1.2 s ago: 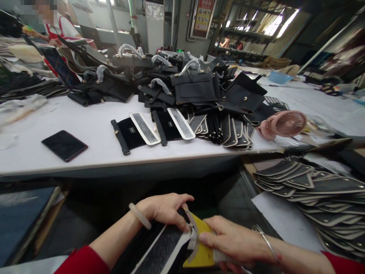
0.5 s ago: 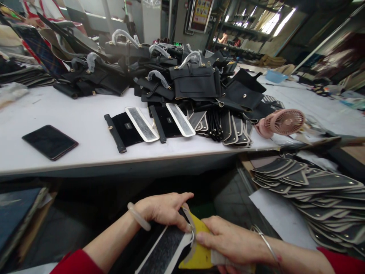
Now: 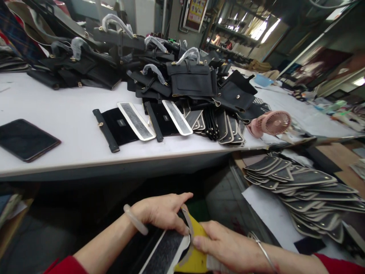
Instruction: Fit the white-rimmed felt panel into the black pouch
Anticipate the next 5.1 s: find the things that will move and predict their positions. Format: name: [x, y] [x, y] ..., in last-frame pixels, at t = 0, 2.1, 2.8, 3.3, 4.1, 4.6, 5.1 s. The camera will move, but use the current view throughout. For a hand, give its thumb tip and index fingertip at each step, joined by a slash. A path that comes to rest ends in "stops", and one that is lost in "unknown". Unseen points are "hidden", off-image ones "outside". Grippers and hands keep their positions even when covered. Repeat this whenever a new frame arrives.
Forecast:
yellow notched scraper tool: [195, 250] [195, 211] [176, 204] [166, 201] [183, 199] [179, 203] [182, 208]
black pouch with white-rimmed felt panel: [165, 253] [170, 266] [166, 272] [160, 266] [160, 265] [163, 263] [165, 269]
left hand: [188, 240]/[194, 194] [179, 221]/[183, 219] [179, 221]/[182, 220] [180, 224]/[181, 233] [168, 220]/[149, 195] [168, 222]/[153, 190] [173, 222]/[172, 202]
right hand: [193, 245]/[192, 256] [192, 213]/[183, 232] unknown

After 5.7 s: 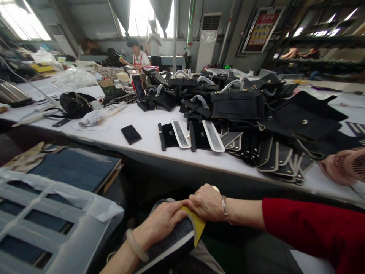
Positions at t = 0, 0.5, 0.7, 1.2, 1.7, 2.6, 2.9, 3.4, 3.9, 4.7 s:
yellow notched scraper tool: [197, 221] [204, 233] [209, 215] [203, 206] [195, 202] [140, 231] [125, 238] [117, 244] [120, 243] [134, 247]
black pouch with white-rimmed felt panel: [169, 244] [164, 245] [166, 239] [167, 235] [159, 243] [139, 261] [134, 259] [130, 258] [131, 258] [126, 272]
left hand: [187, 210]/[192, 215] [185, 208]/[176, 214] [186, 208]/[179, 215] [188, 207]/[181, 212] [156, 209]/[160, 208] [98, 269]/[119, 248] outside/[106, 251] outside/[102, 251] [104, 271]/[107, 250] [96, 270]/[114, 246]
right hand: [185, 200]/[195, 206] [196, 209]/[206, 219] [203, 194]/[210, 209] [198, 187]/[206, 203] [188, 188]/[198, 197] [126, 220]/[141, 219] [105, 236]/[124, 224] [93, 255]/[113, 231] [94, 261]/[113, 233] [112, 251]/[129, 233]

